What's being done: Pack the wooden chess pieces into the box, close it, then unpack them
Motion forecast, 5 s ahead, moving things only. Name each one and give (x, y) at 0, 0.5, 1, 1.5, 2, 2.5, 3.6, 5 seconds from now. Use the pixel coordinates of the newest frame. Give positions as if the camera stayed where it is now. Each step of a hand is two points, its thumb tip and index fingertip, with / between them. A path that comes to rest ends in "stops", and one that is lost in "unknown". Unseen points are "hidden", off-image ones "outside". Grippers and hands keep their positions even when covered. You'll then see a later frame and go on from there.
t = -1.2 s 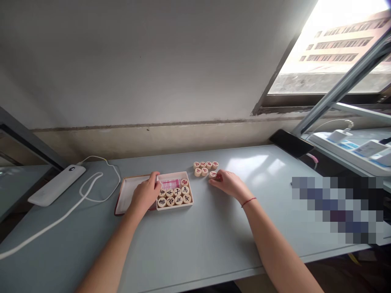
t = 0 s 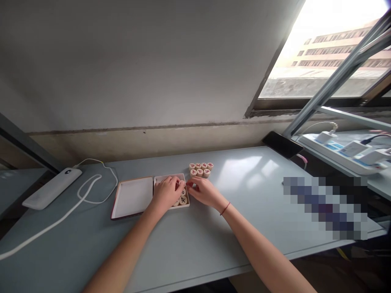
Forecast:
wooden chess piece, red character: (182, 184) (188, 177) (212, 175) stops
wooden chess piece, red character: hidden hidden (178, 176) (197, 177) (214, 172) stops
wooden chess piece, black character: (159, 194) (159, 194) (159, 194) (159, 194) hidden hidden hidden (193, 182)
left hand: (181, 182)/(180, 186) (184, 181)/(183, 180) (179, 181)/(179, 173) (191, 190)/(191, 179) (185, 187)/(189, 187) (184, 186)/(188, 187) (170, 193)/(174, 193) (174, 188)/(172, 186)
right hand: (189, 187)/(187, 189) (191, 179)/(190, 181) (215, 172)/(217, 177) (199, 174)/(198, 181) (215, 170)/(219, 180) (213, 178)/(216, 178) (176, 200)/(176, 195) (193, 181)/(194, 186)

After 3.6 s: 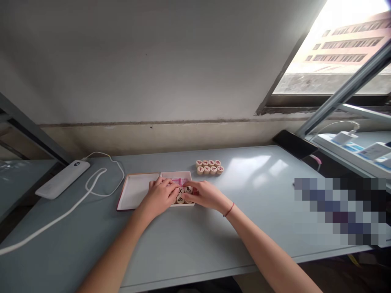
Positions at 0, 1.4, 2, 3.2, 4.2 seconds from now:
wooden chess piece, black character: hidden (178, 182) (186, 189) (202, 176) (201, 176)
left hand: (177, 189)/(180, 189) (181, 184)/(179, 182) (191, 192)/(191, 185) (160, 182)/(165, 180) (175, 188)/(174, 192)
right hand: (183, 196)/(183, 191) (201, 178)/(202, 183) (186, 187)/(190, 195) (202, 182)/(208, 186) (185, 201)/(189, 188)

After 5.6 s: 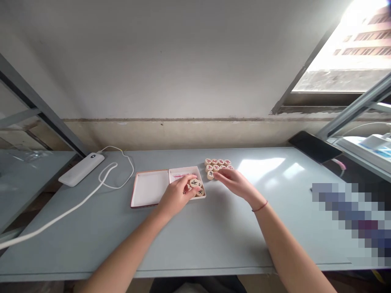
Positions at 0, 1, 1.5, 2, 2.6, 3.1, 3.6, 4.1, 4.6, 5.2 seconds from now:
wooden chess piece, black character: (193, 182) (219, 173) stops
wooden chess piece, black character: (191, 185) (191, 185) (191, 185) (206, 181) (224, 177) stops
wooden chess piece, black character: hidden hidden hidden hidden (191, 177) (200, 185) (225, 174) stops
left hand: (198, 187)/(197, 179) (178, 177)/(180, 177) (181, 178)/(181, 177) (192, 183)/(192, 182) (192, 180)/(193, 176) (203, 191)/(204, 181) (186, 178)/(188, 175) (184, 178)/(186, 177) (190, 182)/(191, 186) (202, 181)/(201, 180)
right hand: (213, 174)/(224, 184) (216, 177)/(230, 183) (205, 186)/(207, 181) (199, 191)/(199, 178) (225, 178)/(232, 185) (203, 184)/(208, 191) (226, 175)/(236, 182) (224, 180)/(234, 183) (212, 183)/(210, 186) (204, 183)/(200, 183)

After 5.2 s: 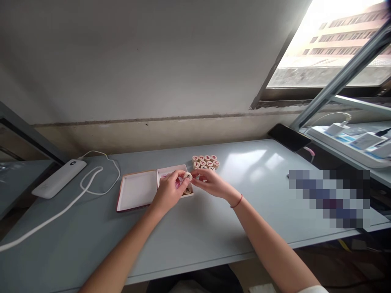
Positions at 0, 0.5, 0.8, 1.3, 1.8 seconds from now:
wooden chess piece, black character: (188, 176) (218, 172) stops
wooden chess piece, black character: hidden (181, 175) (188, 180) (221, 166) (220, 166)
left hand: (188, 179)/(188, 178) (182, 179)/(181, 173) (189, 185)/(188, 177) (175, 179)/(179, 179) (166, 197)/(168, 191)
right hand: (190, 181)/(187, 181) (221, 171)/(229, 177) (206, 170)/(214, 179) (222, 166)/(226, 172) (217, 166)/(226, 173)

